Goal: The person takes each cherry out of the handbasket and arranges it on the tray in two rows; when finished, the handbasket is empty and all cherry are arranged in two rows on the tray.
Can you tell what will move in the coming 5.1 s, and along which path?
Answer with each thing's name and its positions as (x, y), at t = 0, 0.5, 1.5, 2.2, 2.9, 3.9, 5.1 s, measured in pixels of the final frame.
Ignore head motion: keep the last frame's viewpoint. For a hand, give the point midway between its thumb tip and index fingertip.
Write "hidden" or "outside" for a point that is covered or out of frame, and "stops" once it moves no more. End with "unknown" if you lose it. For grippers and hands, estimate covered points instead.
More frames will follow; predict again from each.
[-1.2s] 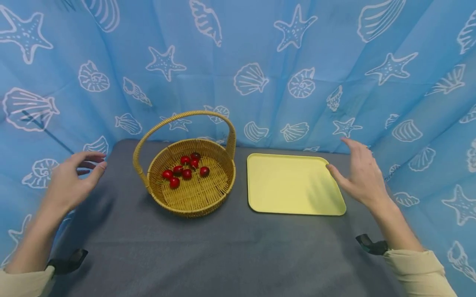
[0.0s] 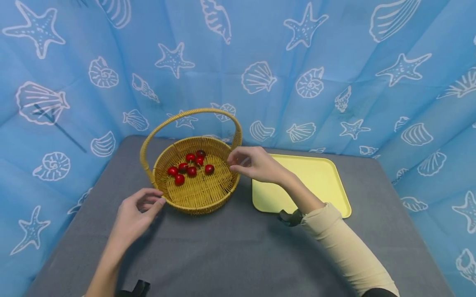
dark red cherry: (209, 169) (209, 169) (209, 169) (204, 171) (204, 166) (263, 143) (266, 161)
right hand: (234, 167) (209, 159) (203, 162) (207, 174) (207, 167) (267, 145) (269, 163)

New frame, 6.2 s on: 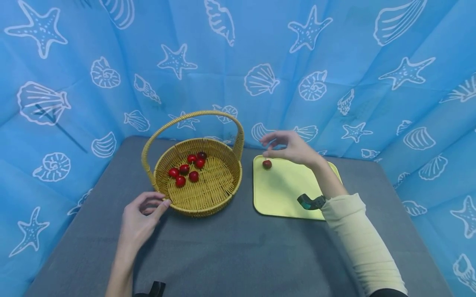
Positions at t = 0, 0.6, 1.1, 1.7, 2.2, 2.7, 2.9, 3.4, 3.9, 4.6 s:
red cherry: (199, 163) (199, 163) (199, 163) (199, 163) (199, 164) (198, 168) (198, 169) (198, 171) (201, 162) (246, 149)
right hand: (268, 150) (238, 158) (205, 159) (196, 155) (201, 160) (202, 165) (202, 168) (202, 171) (203, 162) (248, 151)

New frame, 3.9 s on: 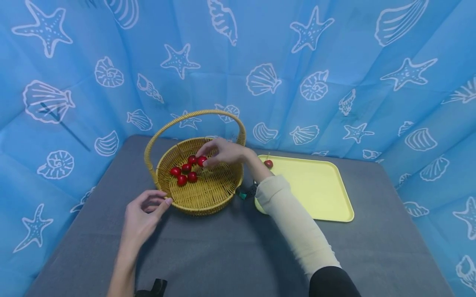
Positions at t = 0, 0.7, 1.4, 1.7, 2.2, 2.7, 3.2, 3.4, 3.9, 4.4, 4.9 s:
red cherry: (202, 161) (248, 148) (288, 146) (290, 152) (286, 160) stops
right hand: (204, 161) (250, 150) (291, 148) (293, 152) (289, 162) (287, 166) (289, 163) (291, 158) (281, 149) (257, 155) (224, 157)

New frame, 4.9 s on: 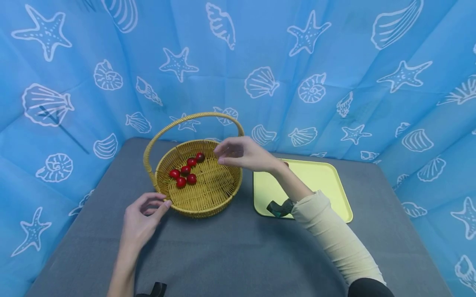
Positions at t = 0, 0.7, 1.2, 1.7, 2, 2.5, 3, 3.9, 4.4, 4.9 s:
dark red cherry: (200, 158) (200, 158) (200, 158) (196, 161) (199, 166) (198, 161) (202, 155) (273, 143) (300, 149) (301, 162)
right hand: (222, 159) (202, 151) (200, 153) (200, 160) (202, 166) (201, 161) (205, 157) (276, 146) (303, 150) (304, 163)

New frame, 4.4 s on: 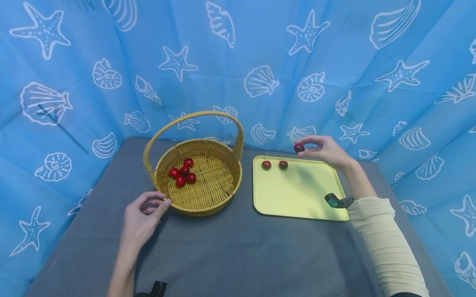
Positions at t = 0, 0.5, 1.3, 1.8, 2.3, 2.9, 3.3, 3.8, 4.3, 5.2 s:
dark red cherry: (299, 148) (300, 160) (297, 166) stops
right hand: (302, 149) (303, 162) (299, 166) (303, 158) (290, 153) (263, 158) (237, 164) (210, 163) (198, 154) (194, 159)

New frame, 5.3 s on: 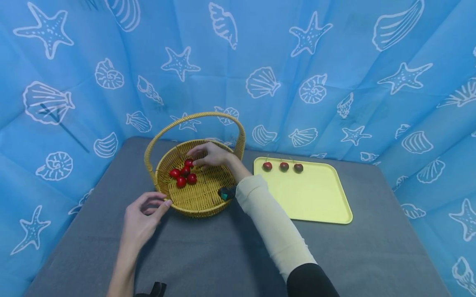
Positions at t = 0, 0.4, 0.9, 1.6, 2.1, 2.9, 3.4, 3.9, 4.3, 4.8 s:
red cherry: (189, 163) (189, 165) (194, 160) (201, 154) (247, 148) (309, 153) (316, 164) (314, 169) stops
right hand: (195, 160) (193, 165) (197, 159) (203, 154) (250, 151) (313, 153) (319, 165) (316, 170) (317, 168) (312, 160)

